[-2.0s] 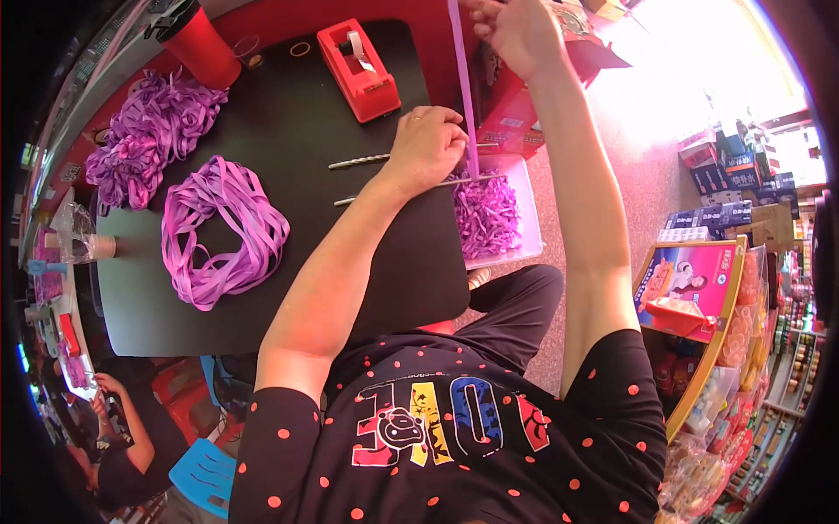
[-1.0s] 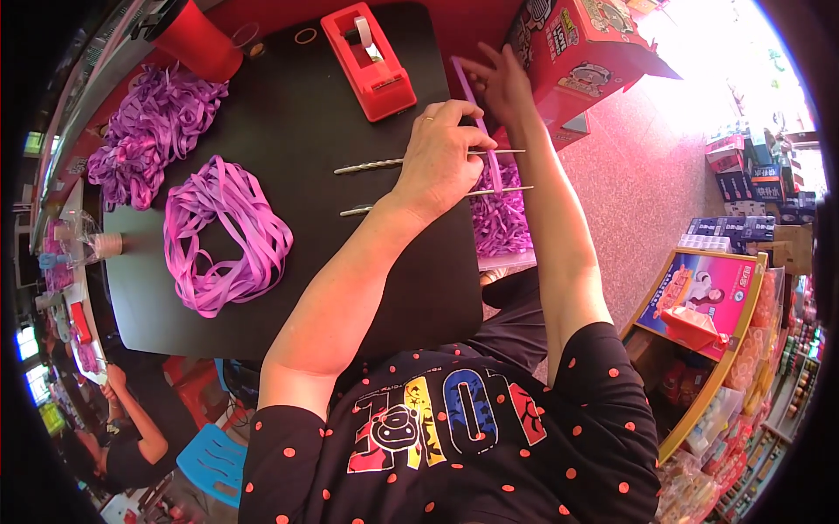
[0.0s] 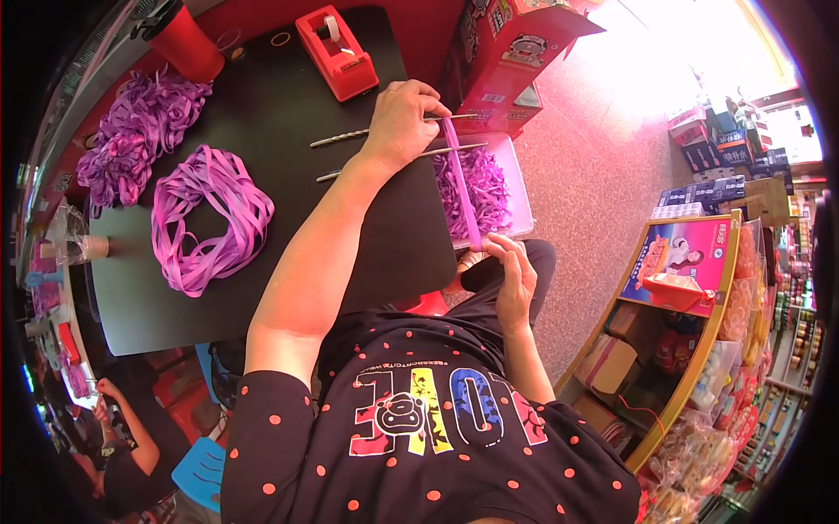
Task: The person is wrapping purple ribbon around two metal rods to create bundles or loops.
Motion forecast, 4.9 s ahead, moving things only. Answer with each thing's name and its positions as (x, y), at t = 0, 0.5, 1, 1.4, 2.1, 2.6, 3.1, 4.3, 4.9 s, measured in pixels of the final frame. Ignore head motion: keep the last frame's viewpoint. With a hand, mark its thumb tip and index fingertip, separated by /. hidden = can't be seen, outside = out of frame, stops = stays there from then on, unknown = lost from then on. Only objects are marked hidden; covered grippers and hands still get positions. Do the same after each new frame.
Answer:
purple ribbon strip: (461, 183) (459, 147) (447, 113) (454, 139) (456, 144) (456, 140) (457, 136) (448, 134) (439, 135)
left hand: (429, 123)/(444, 112) (430, 123)/(444, 114) (431, 126)/(435, 118) (431, 125)/(433, 119) (485, 187)/(495, 190) (428, 141)/(471, 141) (434, 142)/(469, 139) (443, 141)/(477, 131) (446, 139)/(476, 124)
right hand: (509, 251)/(493, 236) (578, 173)/(531, 131) (486, 55)/(455, 50) (482, 159)/(461, 154) (481, 146)/(475, 144) (496, 150)/(483, 148) (394, 32)/(386, 32) (374, 57)/(377, 61) (377, 63)/(383, 62)

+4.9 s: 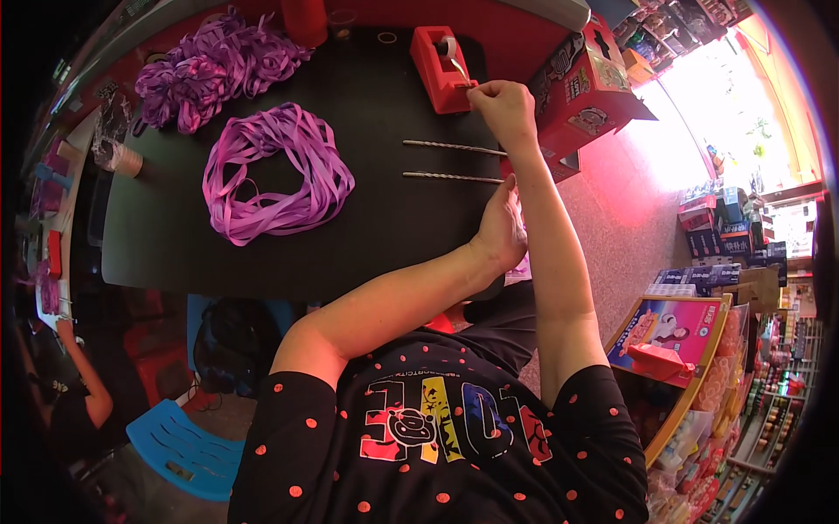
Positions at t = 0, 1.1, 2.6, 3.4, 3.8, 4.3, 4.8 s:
piece of clear tape: (468, 85) (551, 185) (513, 170) (510, 176) hidden hidden hidden
left hand: (515, 175)/(540, 170) (544, 207)/(526, 184) (540, 206)/(525, 186) (537, 217)/(526, 184) (534, 225)/(521, 190) (533, 227)/(522, 191) (536, 230)/(525, 185)
right hand: (474, 92)/(476, 93) (565, 188)/(566, 192) (523, 173)/(523, 172) (528, 170)/(519, 172) (513, 178)/(495, 172) (517, 178)/(508, 178) (523, 170)/(516, 172)

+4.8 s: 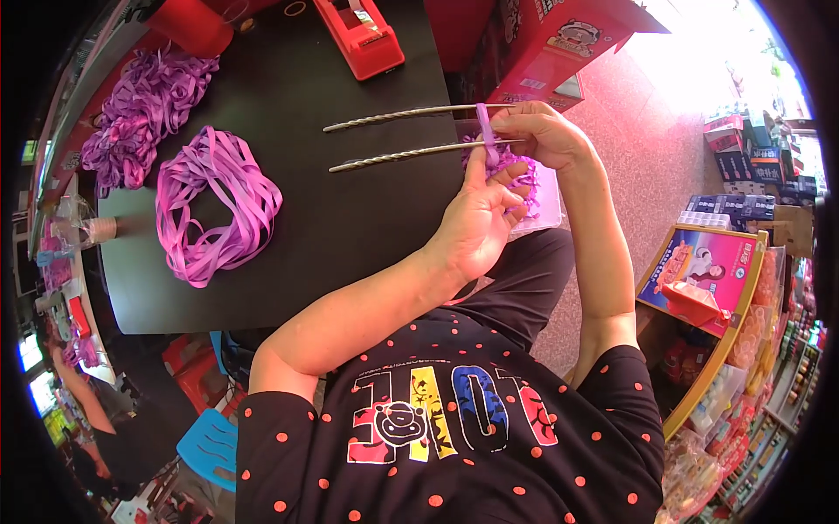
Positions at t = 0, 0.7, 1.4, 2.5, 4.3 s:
left hand: (516, 200)/(500, 138) (508, 198)/(498, 143) (505, 196)/(502, 146) (505, 188)/(506, 141) (194, 140)/(198, 128)
right hand: (496, 118)/(488, 121) (489, 128)/(480, 129) (508, 132)/(512, 138) (528, 132)/(501, 118) (554, 183)/(552, 176)

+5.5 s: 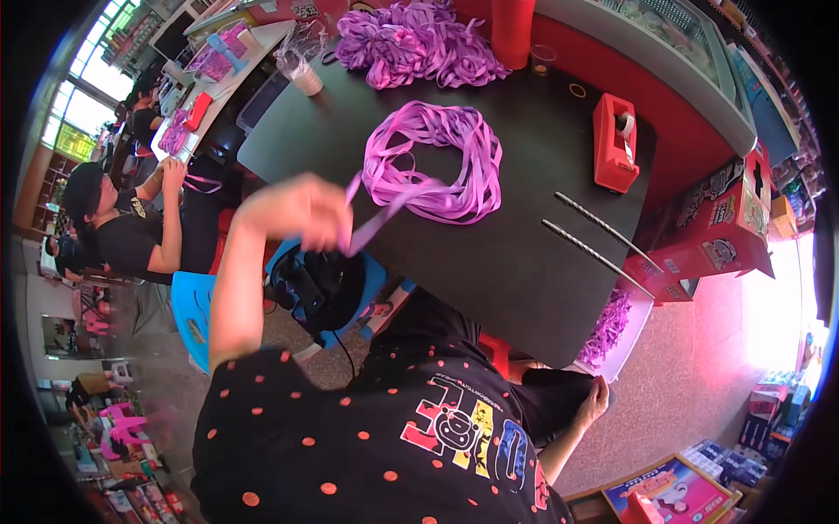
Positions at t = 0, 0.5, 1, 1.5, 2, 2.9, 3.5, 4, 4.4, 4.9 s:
purple ribbon strip: (367, 228) (562, 369) (660, 314) (637, 259) (624, 262) (613, 267) (612, 266) (596, 281) (596, 286) (598, 332)
left hand: (339, 238)/(349, 239) (577, 361)/(575, 353) (666, 315)/(662, 309) (642, 243)/(638, 236) (636, 252)/(635, 246) (638, 252)/(638, 248) (636, 250)/(636, 246) (638, 253)/(637, 249) (638, 251)/(636, 248) (640, 248)/(637, 242)
right hand: (598, 383)/(603, 377) (587, 359)/(581, 336) (665, 343)/(666, 340) (637, 269)/(630, 267) (631, 265)/(626, 259) (592, 289)/(593, 287) (602, 291)/(601, 288) (563, 304)/(566, 303) (551, 330)/(557, 325) (538, 413)/(544, 411)

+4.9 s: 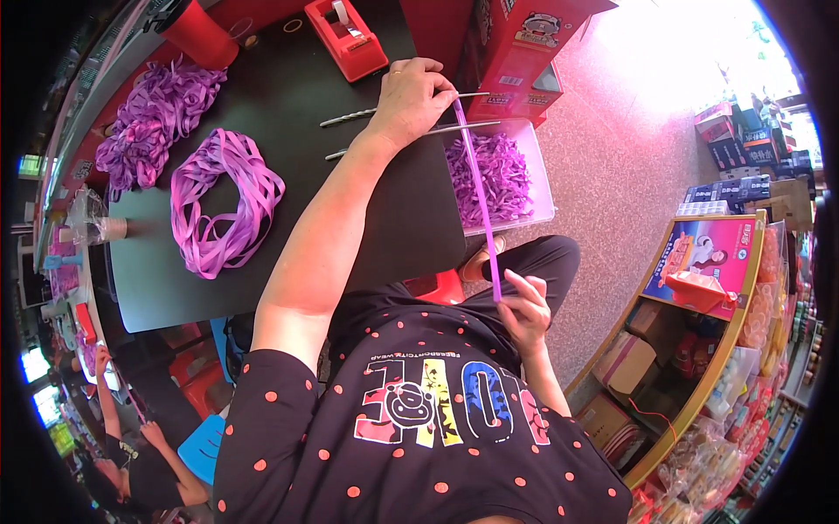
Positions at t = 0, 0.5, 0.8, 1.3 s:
purple ribbon strip: (480, 196) (484, 202) (512, 198) (450, 45)
right hand: (499, 304)/(502, 299) (507, 311)/(513, 297) (576, 329)/(596, 293) outside

